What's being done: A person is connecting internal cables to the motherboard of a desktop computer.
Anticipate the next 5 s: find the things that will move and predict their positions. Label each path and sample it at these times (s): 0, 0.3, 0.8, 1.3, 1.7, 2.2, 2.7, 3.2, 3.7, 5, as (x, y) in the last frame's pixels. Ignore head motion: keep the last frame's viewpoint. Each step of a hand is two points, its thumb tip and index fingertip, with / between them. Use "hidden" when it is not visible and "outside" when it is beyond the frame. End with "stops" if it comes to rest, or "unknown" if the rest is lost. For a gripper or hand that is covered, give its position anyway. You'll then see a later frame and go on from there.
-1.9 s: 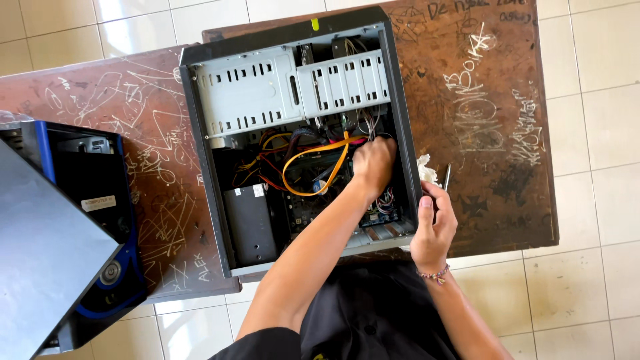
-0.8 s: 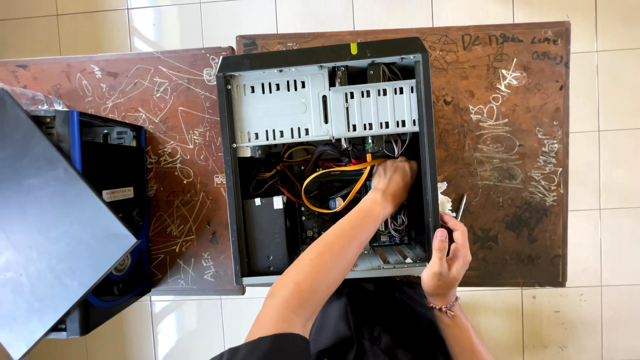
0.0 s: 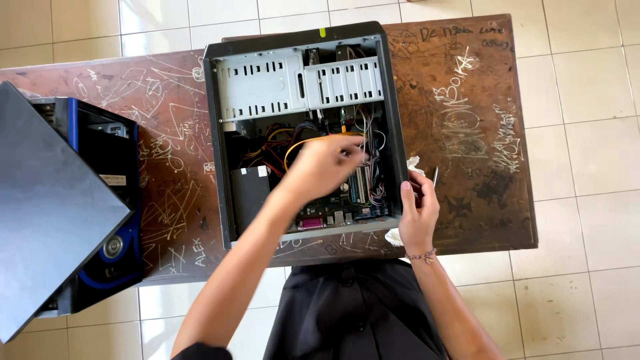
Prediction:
crumpled white tissue: (414, 164) (414, 164) (414, 164) (414, 164) (414, 164) (414, 164) (414, 164) (414, 164) (414, 164) (447, 155)
left hand: (357, 155)/(360, 140) (228, 162)/(206, 146) (233, 184)/(215, 168) (236, 178)/(206, 154) (333, 112)/(320, 77) (350, 123)/(338, 68) (352, 120)/(336, 63) (355, 122)/(340, 72) (361, 119)/(342, 69) (315, 162)/(315, 154)
right hand: (408, 182)/(409, 173) (407, 184)/(409, 174) (406, 186)/(408, 180) (363, 163)/(368, 155) (350, 130)/(349, 138) (344, 131)/(344, 139) (346, 130)/(343, 140) (347, 130)/(344, 138) (357, 162)/(360, 144) (448, 156)/(456, 147)

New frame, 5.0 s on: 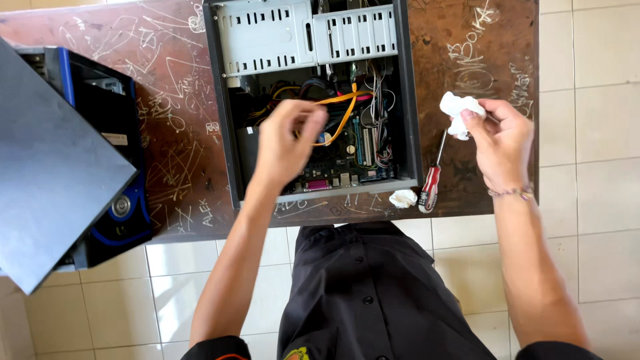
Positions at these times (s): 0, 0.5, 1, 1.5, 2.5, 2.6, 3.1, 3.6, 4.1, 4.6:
crumpled white tissue: (460, 113) (384, 91) (381, 122) (383, 131) (387, 145) (388, 142) (300, 92) (318, 110) (357, 153) (359, 143)
left hand: (326, 117)/(326, 109) (383, 104)/(393, 80) (378, 125)/(384, 121) (382, 137)/(384, 140) (379, 141)/(379, 143) (380, 139)/(381, 140) (297, 95)/(311, 90) (315, 123)/(315, 110) (336, 140)/(338, 139) (334, 148)/(349, 140)
right hand: (462, 114)/(470, 105) (393, 93)/(393, 95) (431, 118)/(427, 109) (440, 119)/(431, 111) (429, 118)/(422, 109) (428, 119)/(422, 109) (424, 121)/(418, 113) (329, 127)/(337, 114) (358, 157)/(358, 147) (357, 145)/(356, 141)

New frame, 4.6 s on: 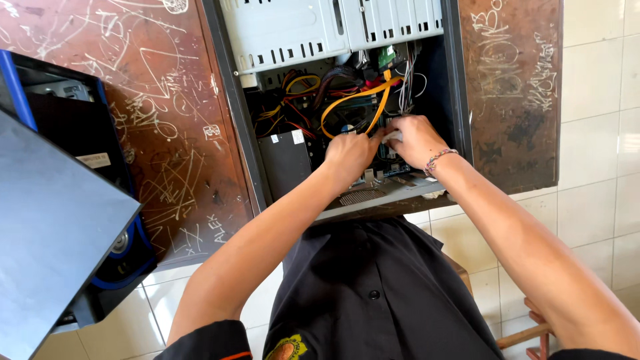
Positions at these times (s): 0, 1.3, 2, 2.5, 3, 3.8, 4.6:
left hand: (362, 144)/(376, 132) (362, 144)/(365, 148) (360, 148)/(362, 149) (362, 148)/(365, 148) (361, 148)/(364, 146) (362, 148)/(365, 142) (364, 146)/(367, 141)
right hand: (388, 139)/(385, 134) (387, 141)/(379, 137) (384, 145)/(380, 139) (384, 143)/(376, 135) (391, 146)/(382, 137) (390, 154)/(385, 144) (393, 142)/(388, 143)

